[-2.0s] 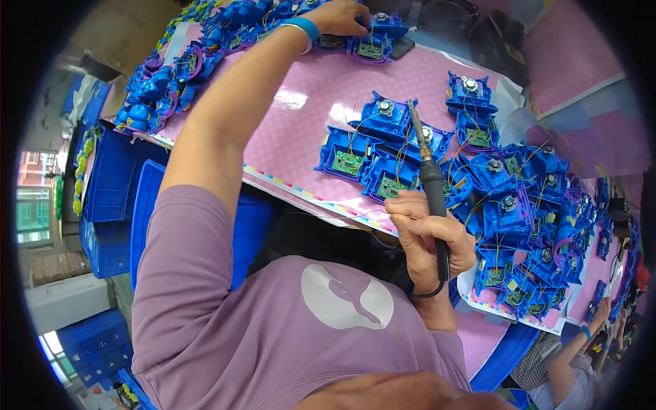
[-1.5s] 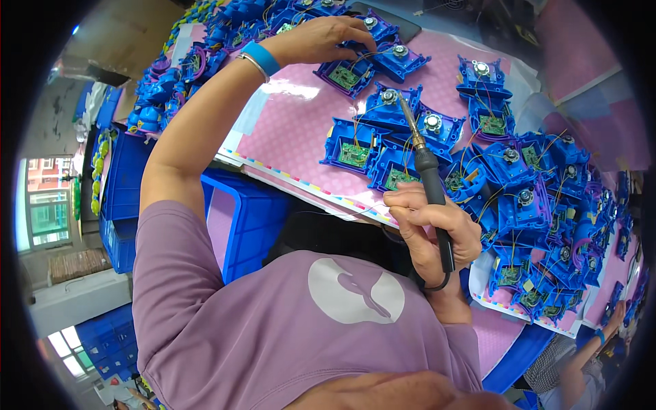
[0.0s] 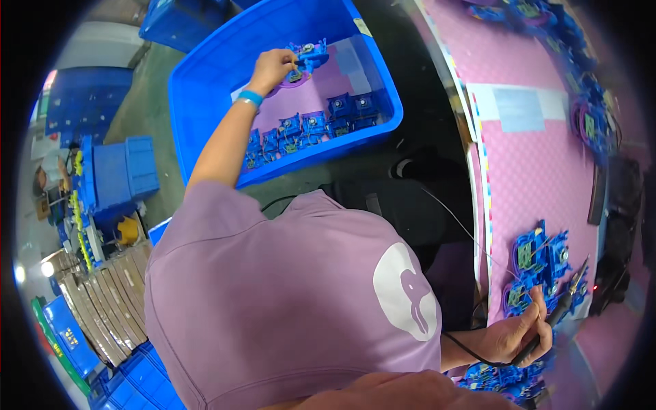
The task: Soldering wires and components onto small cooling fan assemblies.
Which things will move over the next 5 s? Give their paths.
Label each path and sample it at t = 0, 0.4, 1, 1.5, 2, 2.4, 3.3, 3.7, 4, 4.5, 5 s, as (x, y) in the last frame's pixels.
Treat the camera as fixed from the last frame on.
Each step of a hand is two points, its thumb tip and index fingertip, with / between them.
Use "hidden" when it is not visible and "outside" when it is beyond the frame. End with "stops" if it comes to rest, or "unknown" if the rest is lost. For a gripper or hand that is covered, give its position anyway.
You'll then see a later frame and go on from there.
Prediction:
black soldering iron: (562, 305) (564, 296) (563, 285) (550, 324) (547, 318) (550, 318) (543, 330) (542, 326) stops
blue plastic assembly with circuit board: (304, 61) (333, 65) hidden hidden hidden hidden hidden hidden hidden hidden hidden
blue plastic assembly with circuit board: hidden hidden hidden hidden hidden hidden (545, 24) (538, 120) (535, 106) (553, 124) (557, 140)
blue plastic assembly with circuit board: hidden hidden outside outside (510, 31) (522, 41) stops
thin solder wire: (461, 225) (457, 224) (460, 209) (473, 252) (473, 249) (456, 230) (466, 254) stops
left hand: (293, 65)/(296, 60) (329, 65)/(330, 62) (386, 32)/(388, 18) (533, 29)/(547, 24) (473, 27)/(487, 32) (537, 37)/(554, 17) (522, 18)/(529, 20) (490, 108)/(496, 112) (490, 106)/(501, 109) (497, 87)/(521, 109) (520, 81)/(540, 85)
right hand: (539, 309)/(540, 320) (540, 300)/(539, 315) (529, 284)/(538, 300) (517, 316)/(522, 335) (517, 313)/(526, 326) (524, 314)/(523, 328) (514, 328)/(517, 341) (513, 323)/(519, 336) (512, 318)/(519, 331) stops

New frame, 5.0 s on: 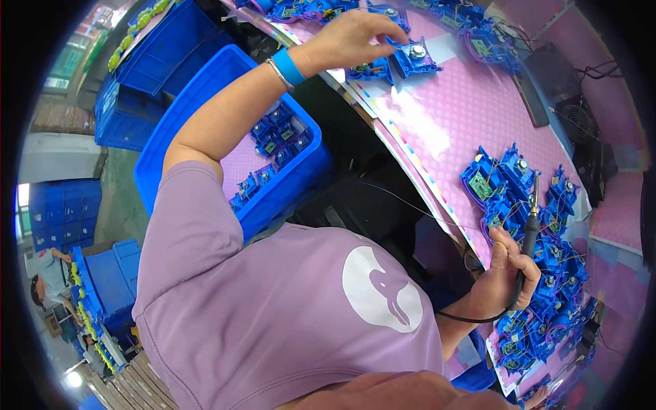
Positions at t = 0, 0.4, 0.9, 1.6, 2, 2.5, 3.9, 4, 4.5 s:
black soldering iron: (531, 231) (533, 228) (532, 226) (530, 235) (530, 234) (528, 223) (497, 149) (492, 148) (480, 127)
blue plastic assembly with circuit board: (395, 64) (395, 64) (395, 64) (395, 64) (395, 64) (411, 62) (231, 162) (236, 159) (238, 165)
blue plastic assembly with circuit board: hidden hidden hidden (429, 45) (415, 92) (412, 101) (229, 154) (236, 151) (249, 152)
thin solder wire: (425, 213) (426, 212) (428, 212) (429, 217) (427, 217) (427, 211) (381, 188) (380, 189) (376, 178)
left hand: (391, 49)/(408, 40) outside outside (404, 55)/(418, 51) (409, 113)/(423, 105) (401, 84)/(411, 79) (225, 160)/(224, 156) (231, 158)/(231, 154) (228, 169)/(217, 167)
right hand: (500, 246)/(515, 252) (501, 243)/(516, 249) (499, 244)/(515, 252) (497, 248)/(513, 256) (496, 252)/(511, 260) (497, 242)/(511, 249) (481, 179)/(490, 182) (478, 180)/(486, 182) (465, 159)/(476, 163)

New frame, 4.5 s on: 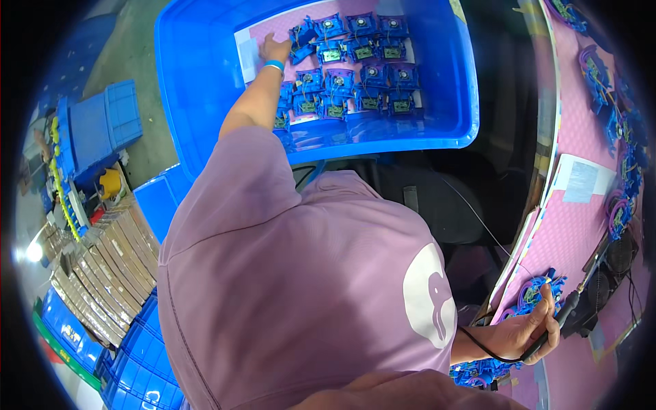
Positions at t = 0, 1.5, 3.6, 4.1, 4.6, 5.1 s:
black soldering iron: (570, 302) (557, 315) (553, 310) (556, 304) (561, 307) (558, 313)
blue plastic assembly with circuit board: (301, 43) (298, 41) (284, 43) (279, 44) hidden hidden
blue plastic assembly with circuit board: (601, 104) (601, 104) (601, 104) (601, 104) (601, 104) (594, 126)
thin solder wire: (484, 223) (480, 238) (480, 235) (506, 258) (516, 266) (528, 277)
left hand: (287, 43)/(273, 34) (299, 50)/(293, 50) (299, 51)/(290, 54) (302, 49)/(283, 34) (574, 77)/(601, 88) (601, 112)/(613, 117)
right hand: (547, 302)/(548, 313) (534, 312)/(534, 323) (533, 308)/(533, 321) (527, 301)/(531, 316) (533, 301)/(533, 316) (536, 305)/(536, 320)

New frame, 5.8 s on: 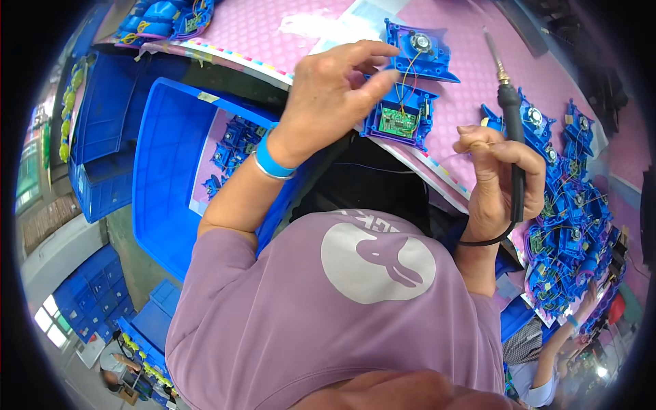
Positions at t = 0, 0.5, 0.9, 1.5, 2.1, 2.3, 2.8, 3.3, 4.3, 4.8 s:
black soldering iron: (509, 108) (491, 101) (469, 95) (462, 92) (455, 88) (462, 92) (477, 96) (487, 104) (546, 186) (548, 196)
blue plastic assembly with circuit board: (408, 86) (408, 87) (408, 86) (407, 82) (409, 81) (408, 83) (408, 83) (407, 82) (379, 50) (387, 31)
left hand: (387, 77)/(392, 57) (382, 71)/(399, 62) (378, 75)/(398, 62) (391, 66)/(407, 46) (393, 73)/(409, 49) (393, 74)/(409, 48) (394, 69)/(408, 47) (393, 66)/(408, 48) (368, 45)/(371, 35) outside
right hand: (478, 147)/(496, 145) (499, 158)/(489, 118) (484, 144)/(482, 115) unknown

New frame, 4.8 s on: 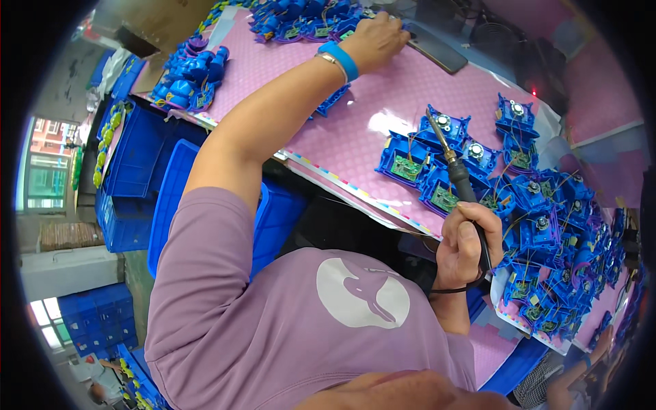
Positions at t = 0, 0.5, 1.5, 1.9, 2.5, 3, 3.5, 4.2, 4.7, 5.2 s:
black soldering iron: (460, 179) (475, 183) (474, 186) (475, 186) (466, 180) (485, 181) (494, 169) (433, 153) (424, 145) (411, 166)
blue plastic assembly with circuit board: (392, 31) (421, 44) (406, 60) (406, 60) (408, 53) (416, 60) (205, 135) (226, 250) (234, 241) hidden
blue plastic assembly with circuit board: (346, 23) (346, 23) (364, 47) (383, 43) (386, 46) (389, 55) (195, 149) (215, 270) (225, 261) hidden
left hand: (393, 44)/(398, 37) (424, 63)/(425, 60) (388, 40)/(382, 39) (399, 52)/(397, 45) (396, 46)/(396, 44) (404, 51)/(403, 46) (193, 155)/(187, 149) (218, 254)/(219, 252) (231, 257)/(232, 253) (241, 167)/(236, 160)
right hand: (465, 225)/(465, 202) (481, 228)/(478, 205) (479, 230)/(476, 209) (480, 229)/(477, 207) (476, 223)/(473, 201) (491, 223)/(491, 204) (511, 214)/(506, 188) (454, 199)/(448, 158) (451, 204)/(445, 174) (435, 232)/(424, 195)

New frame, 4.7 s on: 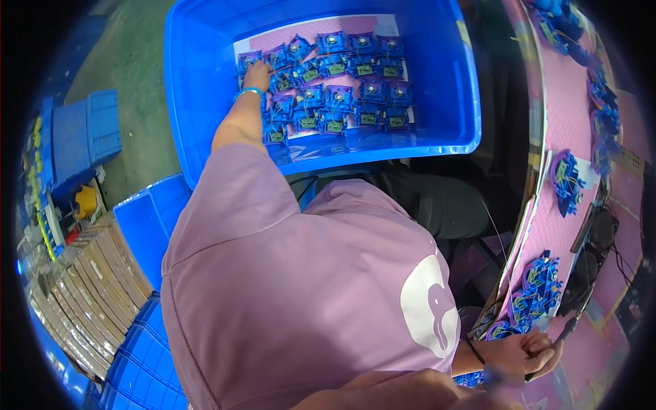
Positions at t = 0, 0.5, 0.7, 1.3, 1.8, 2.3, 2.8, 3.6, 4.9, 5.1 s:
black soldering iron: (566, 330) (560, 330) (555, 332) (563, 315) (561, 309) (563, 307) (546, 338) (565, 320) (552, 339) (550, 339)
blue plastic assembly with circuit board: (567, 182) (567, 182) (564, 176) (448, 15) (367, 16) hidden hidden (378, 21) hidden hidden
blue plastic assembly with circuit board: hidden hidden hidden (583, 58) (583, 58) (583, 58) (557, 42) (336, 7) hidden hidden
left hand: (265, 73)/(269, 70) (491, 100)/(504, 98) (557, 193)/(570, 203) (420, 24)/(437, 16) (352, 16)/(357, 15) (572, 64)/(587, 66) (571, 73)/(574, 72) (315, 10)/(326, 5) (568, 34)/(584, 37) unknown
right hand: (550, 352)/(557, 342) (541, 353)/(552, 341) (533, 356)/(544, 345) (547, 341)/(554, 330) (550, 331)/(557, 319) (549, 337)/(557, 326) (531, 359)/(538, 349) (554, 343)/(562, 332) (536, 362)/(543, 353) (535, 358)/(544, 350)

